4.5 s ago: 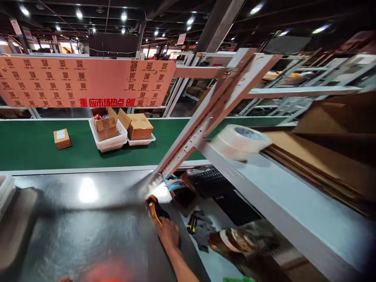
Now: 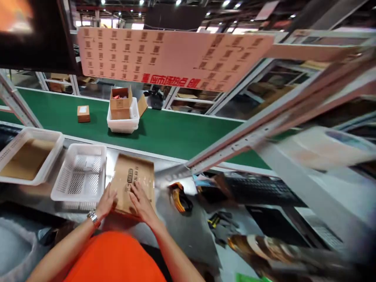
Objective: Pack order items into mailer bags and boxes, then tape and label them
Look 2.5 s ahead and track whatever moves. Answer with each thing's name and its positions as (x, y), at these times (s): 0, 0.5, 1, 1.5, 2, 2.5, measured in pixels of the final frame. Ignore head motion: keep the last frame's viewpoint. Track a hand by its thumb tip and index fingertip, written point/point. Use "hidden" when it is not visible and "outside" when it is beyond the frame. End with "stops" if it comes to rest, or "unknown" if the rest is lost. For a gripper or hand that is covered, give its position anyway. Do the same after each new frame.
white shipping label: (87, 164) (87, 164) (87, 164) (95, 161) (126, 179) (127, 186)
right hand: (132, 194)/(132, 184) (152, 198)/(159, 192) (138, 184)/(147, 176) (140, 183)/(148, 175) (121, 185)/(118, 186) (129, 196)/(123, 197)

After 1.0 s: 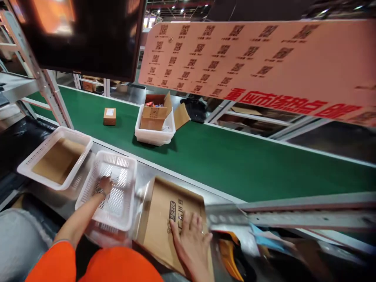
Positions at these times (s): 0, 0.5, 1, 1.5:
white shipping label: (112, 174) (118, 174) (168, 224) (173, 239)
left hand: (112, 182)/(113, 179) (117, 181)/(118, 180) (151, 233)/(156, 217) (166, 242)/(157, 241)
right hand: (173, 221)/(184, 211) (175, 220)/(185, 209) (159, 228)/(151, 222) (170, 250)/(158, 242)

